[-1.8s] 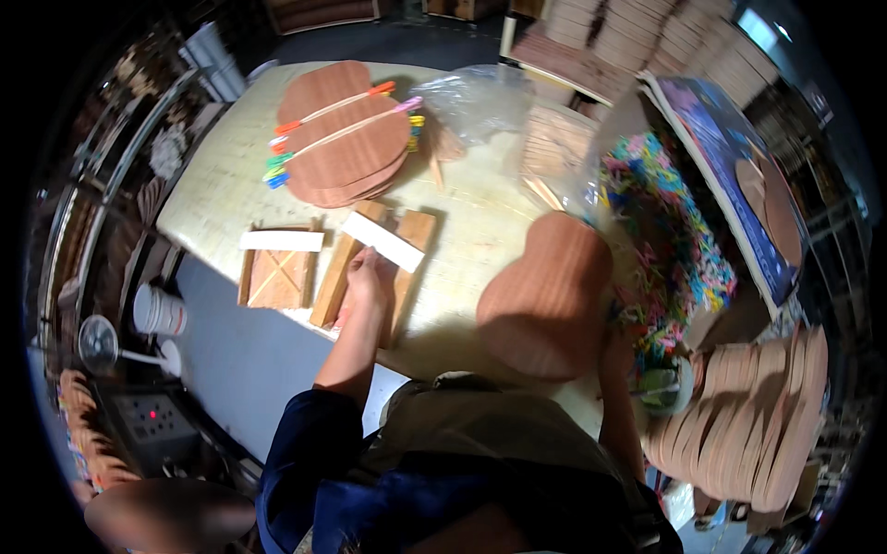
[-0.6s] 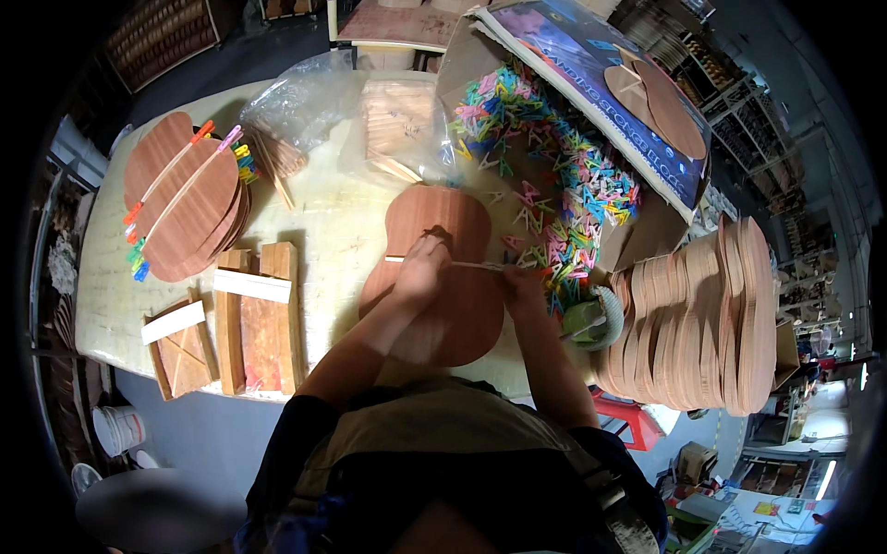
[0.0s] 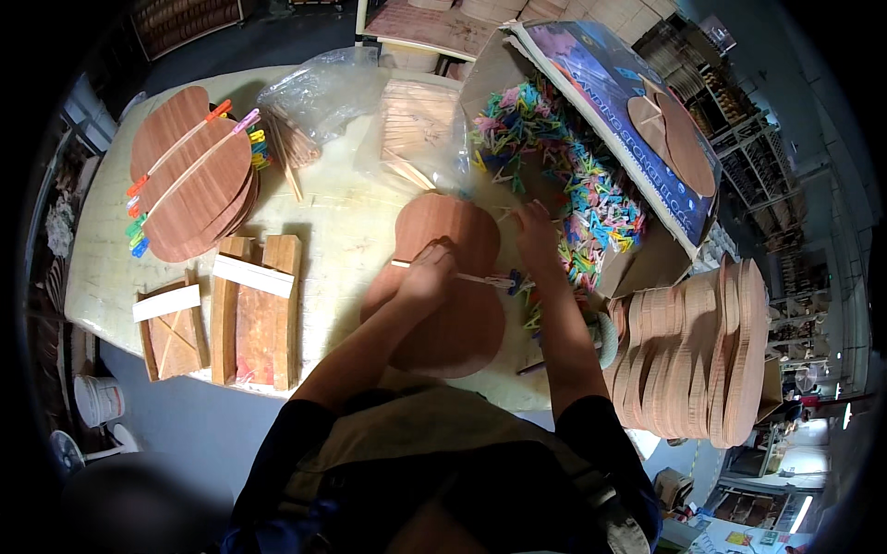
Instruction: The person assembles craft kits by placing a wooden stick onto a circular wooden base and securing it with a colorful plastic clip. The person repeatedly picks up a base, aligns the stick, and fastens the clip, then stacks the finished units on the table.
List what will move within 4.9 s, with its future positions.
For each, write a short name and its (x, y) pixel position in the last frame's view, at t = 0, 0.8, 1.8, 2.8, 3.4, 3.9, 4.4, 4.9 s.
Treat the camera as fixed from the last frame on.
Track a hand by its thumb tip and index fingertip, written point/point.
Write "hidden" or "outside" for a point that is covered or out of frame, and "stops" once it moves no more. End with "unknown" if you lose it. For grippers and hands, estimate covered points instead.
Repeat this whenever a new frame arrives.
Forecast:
thin pale wooden stick: hidden hidden hidden hidden (175, 304) (197, 238) (432, 315) (431, 313)
pink plastic clip: hidden (463, 236) hidden (383, 259) stops
left hand: (449, 271)/(449, 269) (447, 272)/(448, 267) (451, 273)/(459, 255) (216, 280)/(210, 280) (167, 312)/(169, 312) (208, 291)/(211, 292) (434, 315)/(434, 313) (433, 314)/(434, 313)
right hand: (510, 224)/(515, 213) (474, 235)/(472, 227) (371, 256)/(369, 253) (550, 271)/(547, 261) (550, 289)/(549, 279) (542, 309)/(541, 303) (529, 326)/(521, 325) (519, 329)/(512, 325)

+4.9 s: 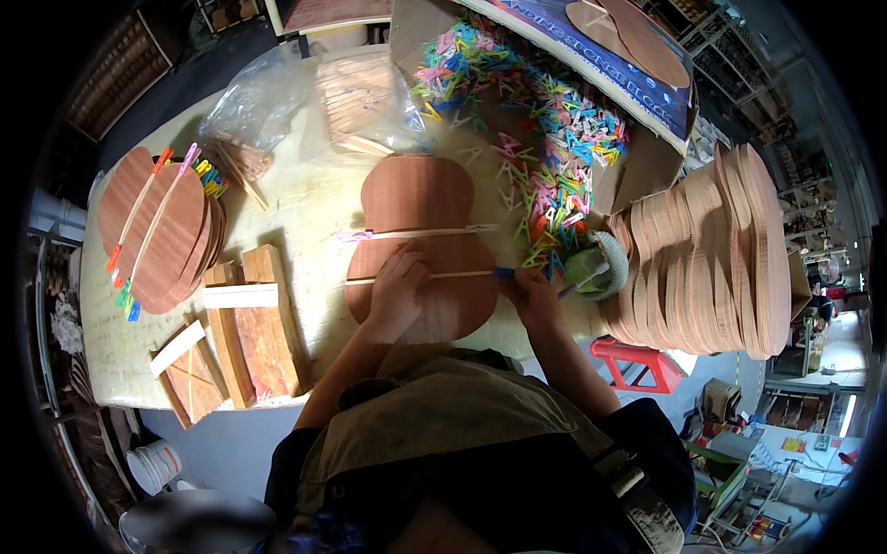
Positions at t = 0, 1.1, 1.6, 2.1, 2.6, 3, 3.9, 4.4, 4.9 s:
guitar-shaped wooden panel: (420, 248) (420, 248) (420, 248) (420, 248) (420, 248) (398, 244) (146, 224) (138, 232) (138, 232)
guitar-shaped wooden panel: (769, 249) (769, 249) (769, 249) (769, 249) (769, 249) (769, 249) (769, 249) (764, 251) (793, 268)
thin pale wooden stick: (420, 231) (420, 231) (420, 231) (420, 231) (420, 231) (398, 226) (126, 216) stops
thin pale wooden stick: (421, 277) (423, 277) (422, 277) (413, 273) (427, 275) (405, 273) (143, 231) (138, 240) (138, 240)
white plastic clip: (482, 227) (482, 227) (482, 227) (482, 227) (482, 227) (460, 222) (151, 163) stops
pink plastic clip: (356, 235) (356, 235) (356, 235) (356, 235) (356, 235) (340, 230) (104, 270) (102, 279) (102, 279)
blue plastic clip: (504, 273) (503, 272) (503, 272) (503, 272) (503, 272) (487, 271) (180, 159) (175, 165) (175, 165)
lime green plastic clip: hidden (514, 191) (430, 198) (348, 282) (349, 285) (331, 283) (118, 306) (117, 314) (117, 314)
left hand: (423, 278)/(423, 276) (423, 280)/(427, 275) (425, 280)/(429, 269) (426, 267)/(432, 252) (373, 326)/(357, 316) (369, 330)/(363, 313) (149, 295)/(145, 307) (264, 236)/(222, 228) (713, 333)/(759, 303)
right hand: (520, 270)/(513, 268) (511, 208)/(514, 204) (420, 206)/(421, 192) (330, 282)/(334, 280) (757, 222)/(764, 199) (773, 283)/(776, 282) (784, 273)/(779, 274) (781, 272)/(778, 278) (777, 275)/(777, 284)

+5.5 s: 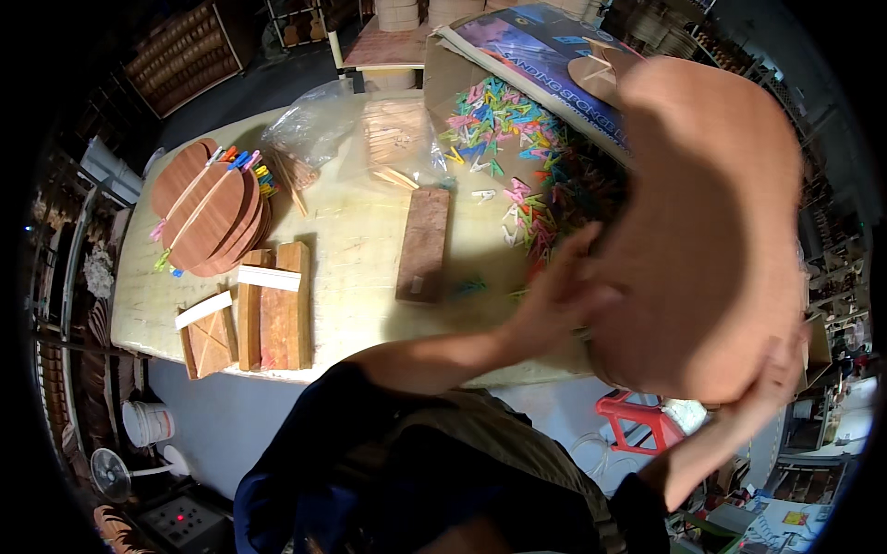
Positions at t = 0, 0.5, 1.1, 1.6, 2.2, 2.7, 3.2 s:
guitar-shaped wooden panel: (707, 235) (422, 273) stops
thin pale wooden stick: hidden hidden hidden (270, 288) (327, 261) (427, 256) (426, 257)
left hand: (604, 303)/(597, 246) (378, 283)/(374, 278) (383, 284)/(378, 282) (270, 289)/(272, 293) (327, 263)/(327, 262) (430, 257)/(430, 258) (432, 259)/(430, 261)
right hand: (776, 335)/(792, 318) (492, 305)/(490, 297) (514, 279)/(513, 268) (509, 278)/(508, 271) (503, 255)/(509, 250) (493, 253)/(492, 252) (506, 237)/(515, 224)

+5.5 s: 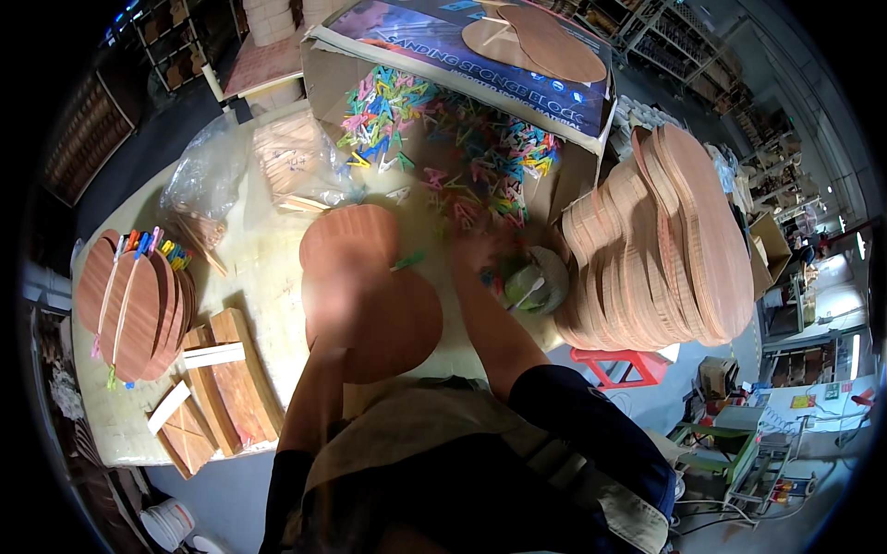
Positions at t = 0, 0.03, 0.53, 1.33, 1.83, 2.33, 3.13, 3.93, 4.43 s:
guitar-shaped wooden panel: (366, 294) (366, 294) (366, 294) (365, 292) (358, 295) (357, 309) stops
thin pale wooden stick: hidden hidden hidden (356, 282) (351, 285) (347, 297) stops
green plastic clip: (407, 260) (407, 260) (407, 260) (406, 259) (405, 266) (397, 276) (393, 282) stops
white plastic clip: hidden hidden hidden (305, 303) (299, 302) (297, 317) stops
left hand: (364, 281)/(365, 280) (364, 281)/(366, 280) (365, 281)/(367, 281) (309, 322)/(300, 317) (309, 324)/(323, 316) (313, 334)/(318, 327) (293, 319)/(290, 306) (182, 409)/(186, 410) (170, 410)/(172, 402)
right hand: (454, 219)/(490, 207) (449, 218)/(483, 204) (456, 263)/(496, 252) (412, 269)/(403, 261) (398, 283)/(392, 282) (411, 274)/(414, 278) (440, 282)/(435, 272) (454, 287)/(453, 273) (459, 297)/(452, 279)

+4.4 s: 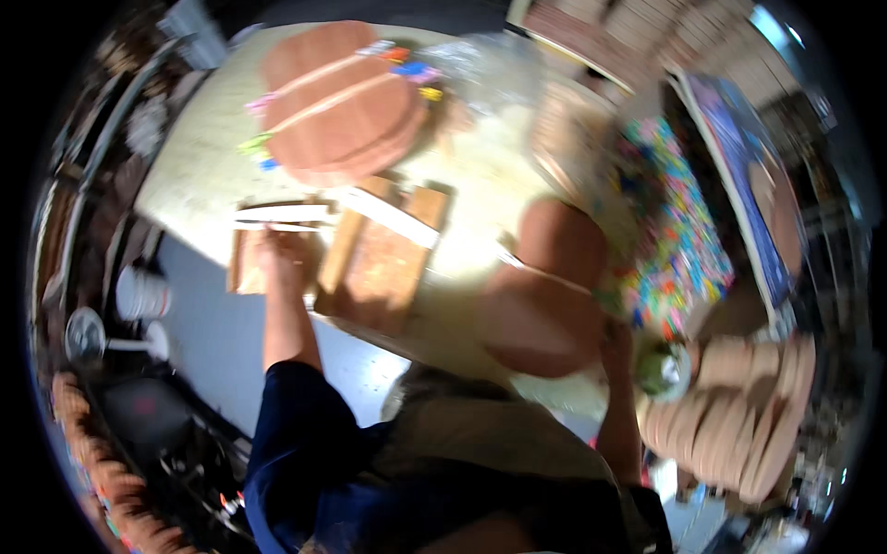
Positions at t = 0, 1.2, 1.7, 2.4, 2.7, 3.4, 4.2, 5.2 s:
guitar-shaped wooden panel: (546, 288) (546, 288) (546, 288) (546, 288) (546, 288) (547, 289) (312, 86) (316, 89)
thin pale wooden stick: (552, 277) (552, 277) (552, 277) (552, 277) (552, 277) (557, 276) (301, 68) (302, 67)
thin pale wooden stick: (277, 227) (546, 320) (541, 318) (527, 311) (522, 309) (542, 315) (312, 93) (314, 96)
green plastic clip: (606, 301) (606, 301) (606, 301) (606, 301) (606, 301) (607, 298) (361, 39) (361, 42)
white plastic clip: (506, 256) (506, 256) (506, 256) hidden hidden (507, 251) (244, 96) (244, 97)
teal plastic clip: hidden (599, 334) (614, 342) (614, 342) (614, 342) (613, 341) (390, 60) (395, 61)
yellow-green plastic clip: hidden hidden (588, 250) (466, 287) (469, 291) (475, 289) (237, 137) (240, 138)
left hand: (260, 228)/(268, 223) (540, 319)/(540, 316) (541, 319)/(543, 315) (540, 310)/(549, 299) (536, 314)/(547, 301) (484, 342)/(480, 331) (286, 148)/(277, 148) (563, 264)/(569, 226)
right hand: (601, 336)/(606, 319) (610, 325)/(609, 321) (574, 245)/(572, 237) (445, 276)/(444, 277) (449, 283)/(450, 284) (786, 453)/(797, 462) (775, 448)/(771, 447) (778, 458)/(778, 451)

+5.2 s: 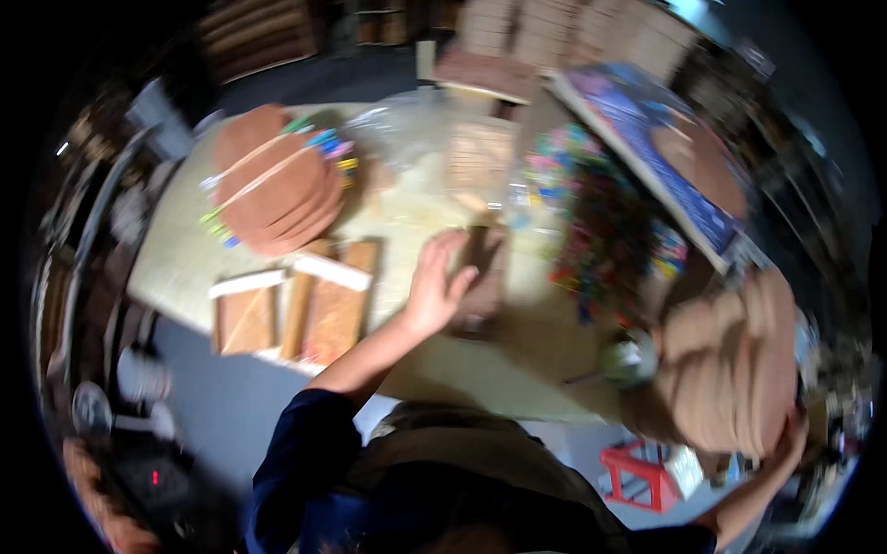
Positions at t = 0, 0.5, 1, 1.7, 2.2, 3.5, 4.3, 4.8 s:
guitar-shaped wooden panel: (776, 360) (789, 368) (774, 318) (476, 303) stops
thin pale wooden stick: hidden hidden hidden hidden (332, 276) (479, 289) (478, 289) hidden
yellow plastic clip: hidden hidden hidden hidden hidden hidden (489, 247) (436, 286)
left hand: (470, 272)/(462, 238) (710, 420)/(757, 398) (700, 370)/(707, 313) (418, 300)/(407, 286) (322, 276)/(327, 277) (485, 288)/(488, 289) (488, 290)/(489, 289) (492, 288)/(497, 280)
right hand: (792, 410)/(792, 405) (794, 390)/(793, 396) (818, 403)/(830, 390) (551, 272)/(565, 258) (558, 292)/(562, 272) (545, 299)/(542, 295) (483, 238)/(482, 236) (419, 285)/(419, 284)

